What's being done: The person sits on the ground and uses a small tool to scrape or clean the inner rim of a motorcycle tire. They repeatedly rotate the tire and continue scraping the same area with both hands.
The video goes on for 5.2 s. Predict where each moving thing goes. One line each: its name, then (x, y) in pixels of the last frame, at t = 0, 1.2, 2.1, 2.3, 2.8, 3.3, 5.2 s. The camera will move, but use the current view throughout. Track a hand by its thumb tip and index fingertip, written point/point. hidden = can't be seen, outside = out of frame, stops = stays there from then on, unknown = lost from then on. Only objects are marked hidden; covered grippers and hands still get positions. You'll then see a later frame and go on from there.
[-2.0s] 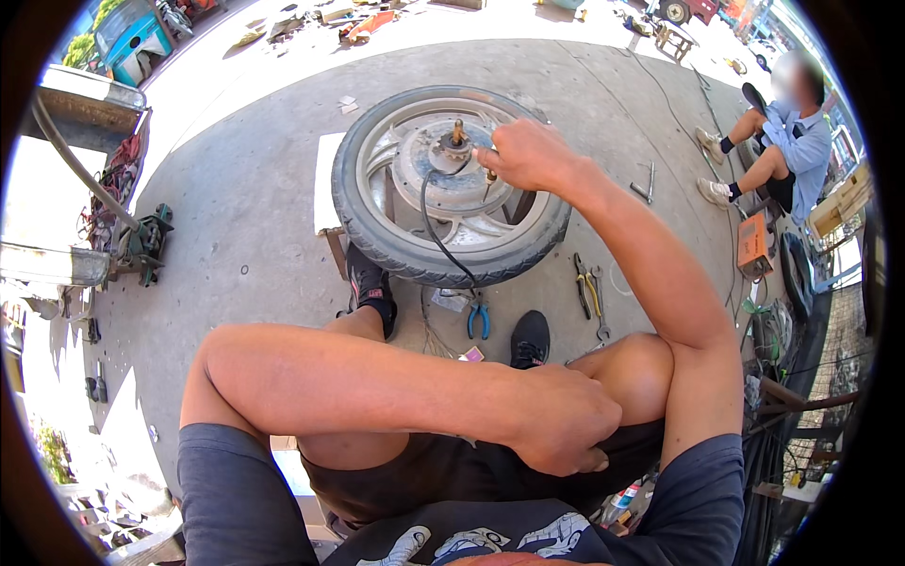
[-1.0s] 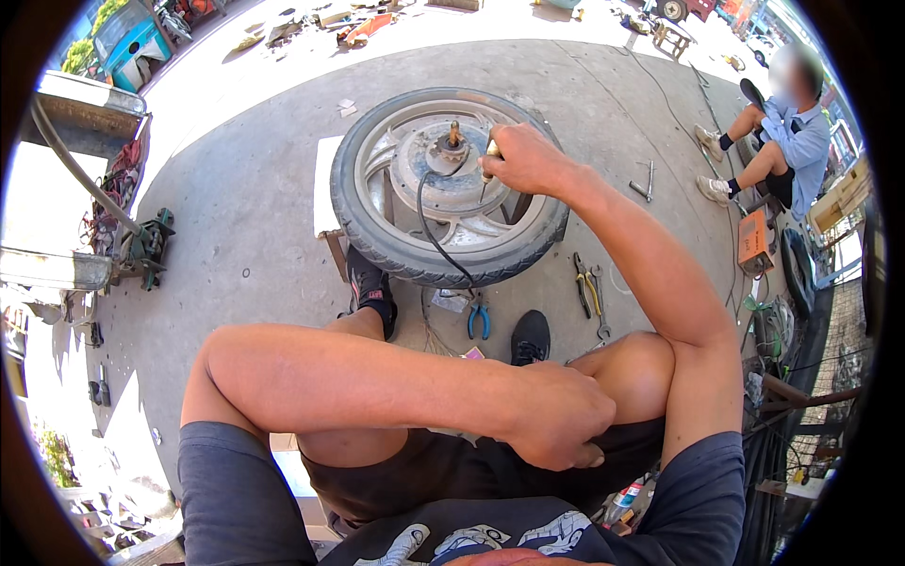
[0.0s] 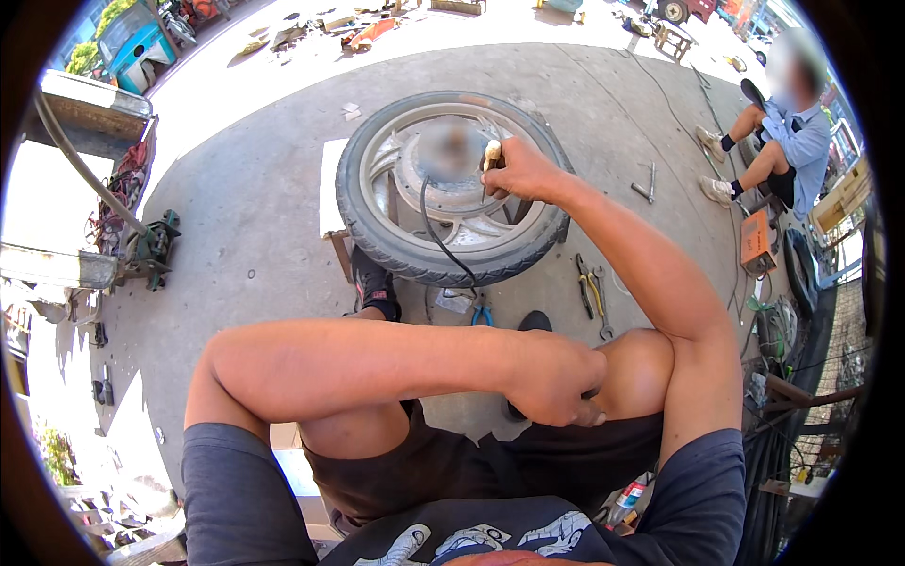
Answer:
cream-handled screwdriver: (491, 163) (505, 182) (476, 187) (469, 186) (462, 160) (520, 131) (567, 118)
left hand: (599, 418)/(552, 405) (479, 139)/(520, 183) (453, 141)/(502, 185) (451, 145)/(495, 186) (438, 136)/(486, 171) (475, 138)/(472, 156) (510, 170)/(514, 180)
right hand: (484, 178)/(487, 177) (508, 220)/(524, 202) (484, 225)/(501, 207) (480, 218)/(495, 205) (467, 185)/(469, 180) (493, 136)/(492, 146) (587, 82)/(570, 110)

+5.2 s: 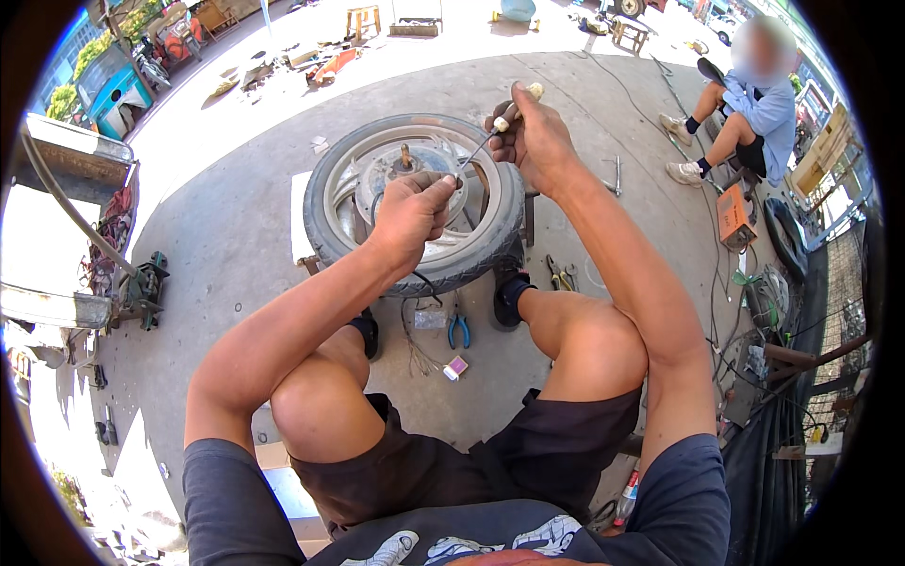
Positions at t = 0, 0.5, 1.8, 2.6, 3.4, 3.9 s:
cream-handled screwdriver: (502, 123) (488, 132) (496, 132) (495, 137) (489, 135) (500, 126)
left hand: (452, 179)/(457, 189) (451, 185)/(451, 195) (459, 183)/(456, 195) (462, 189)/(460, 201) (450, 183)/(453, 198) (445, 162)/(448, 182)
right hand: (517, 85)/(504, 115) (498, 91)/(485, 124) (500, 93)/(492, 125) (493, 106)/(485, 134) (493, 106)/(485, 127) (502, 107)/(484, 123)

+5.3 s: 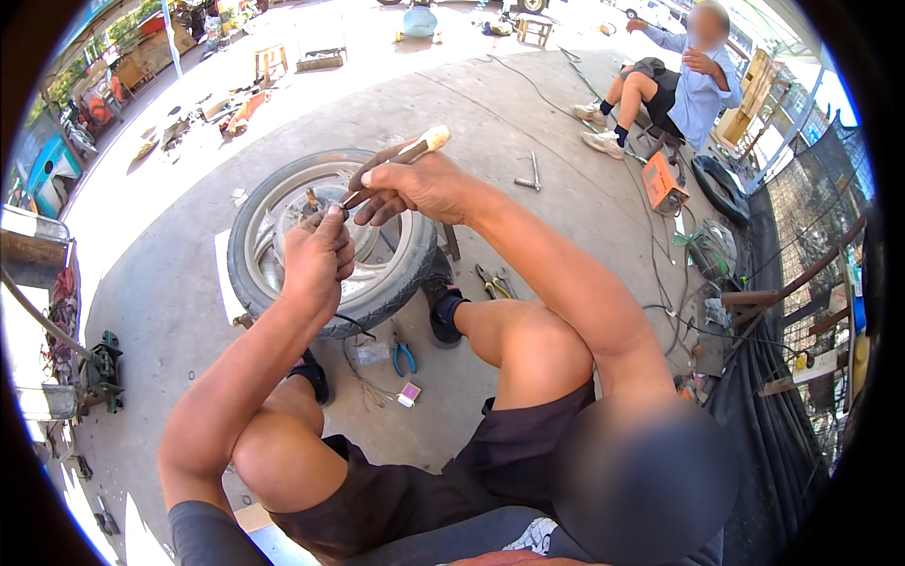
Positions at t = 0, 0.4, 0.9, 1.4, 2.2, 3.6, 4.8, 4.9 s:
cream-handled screwdriver: (400, 158) (403, 155) (421, 151) (395, 182) (384, 190) (375, 182) stops
left hand: (336, 206)/(342, 221) (343, 208)/(344, 224) (422, 254)/(418, 275) (488, 372)/(465, 385) (478, 407)/(460, 413) (476, 415)/(454, 419) stops
right hand: (368, 174)/(355, 184) (372, 167)/(358, 180) (391, 159)/(384, 170) (378, 199)/(384, 203) (374, 207)/(384, 210) (367, 193)/(378, 173) (370, 184)/(388, 173) (372, 184)/(390, 172)

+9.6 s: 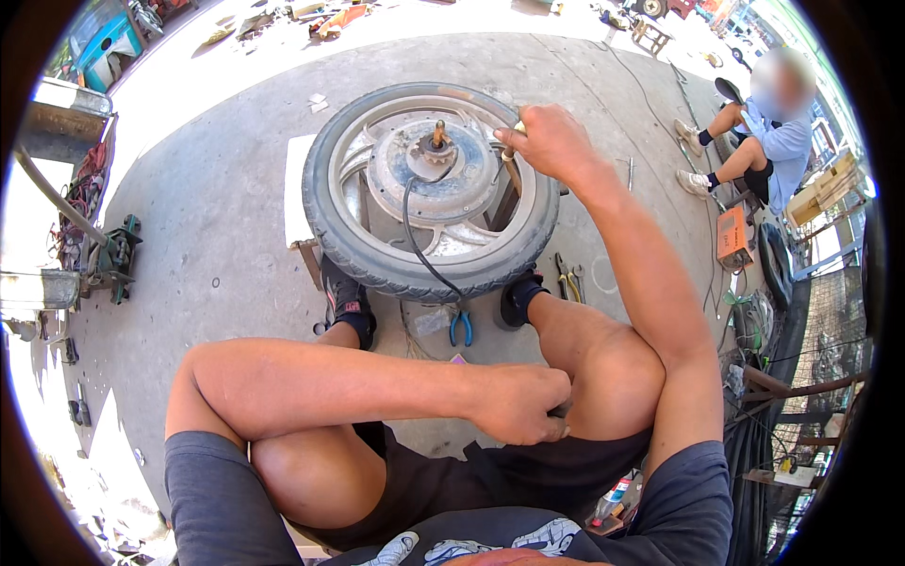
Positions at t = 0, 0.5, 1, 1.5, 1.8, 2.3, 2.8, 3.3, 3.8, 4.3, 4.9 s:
cream-handled screwdriver: (513, 140) (515, 141) (516, 146) (509, 139) (513, 141) (507, 137) (499, 139) stops
left hand: (561, 433)/(536, 428) (560, 432)/(542, 428) (563, 432)/(541, 426) (564, 431)/(539, 426) (563, 435)/(537, 428) (565, 432)/(538, 428) (564, 436)/(535, 429) (567, 432)/(535, 424) (575, 424)/(544, 416) (558, 374)/(524, 372) (548, 327)/(527, 335)
right hand: (503, 136)/(527, 137) (508, 139)/(506, 127) (510, 141)/(499, 124) (501, 138)/(518, 136) (503, 143)/(507, 133) (498, 133)/(517, 135) (494, 139)/(505, 132) (487, 139)/(498, 129) (488, 141)/(506, 135) (490, 144)/(504, 135) (483, 147)/(500, 140)

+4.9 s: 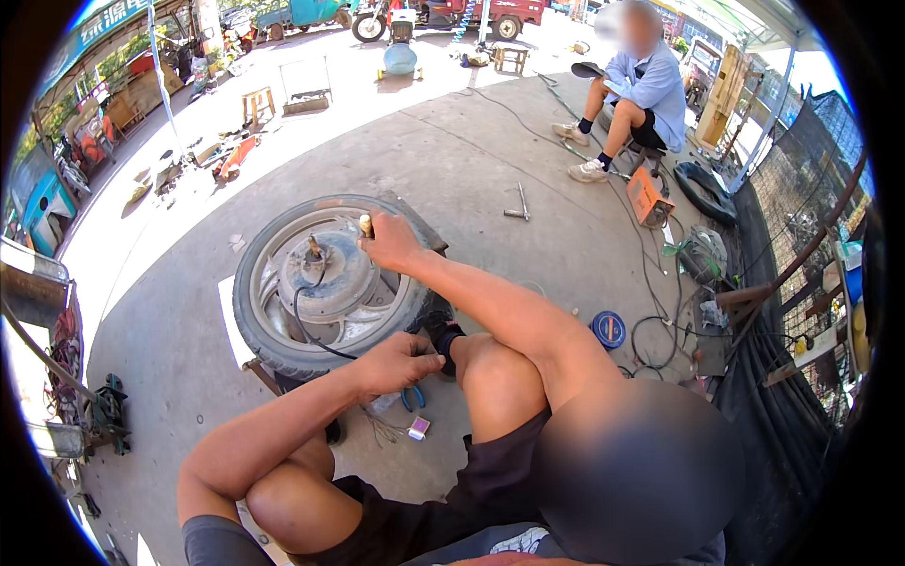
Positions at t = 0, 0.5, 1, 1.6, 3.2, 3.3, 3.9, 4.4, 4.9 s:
cream-handled screwdriver: (366, 229) (373, 217) (352, 264) (350, 283) (380, 230) (386, 228) (386, 207) stops
left hand: (449, 362)/(437, 375) (407, 311)/(411, 330) (336, 266)/(382, 285) (328, 265)/(373, 283) (350, 262)/(359, 280) (351, 262)/(360, 280) (360, 265)/(367, 279) (367, 267)/(372, 278) (373, 270)/(376, 282)
right hand: (360, 240)/(372, 228) (365, 224)/(373, 222) (361, 292)/(372, 282) (371, 312)/(371, 299) (362, 216)/(365, 240) (369, 201)/(367, 229) (384, 184)/(378, 206) (381, 190)/(378, 210) (377, 196)/(376, 213)

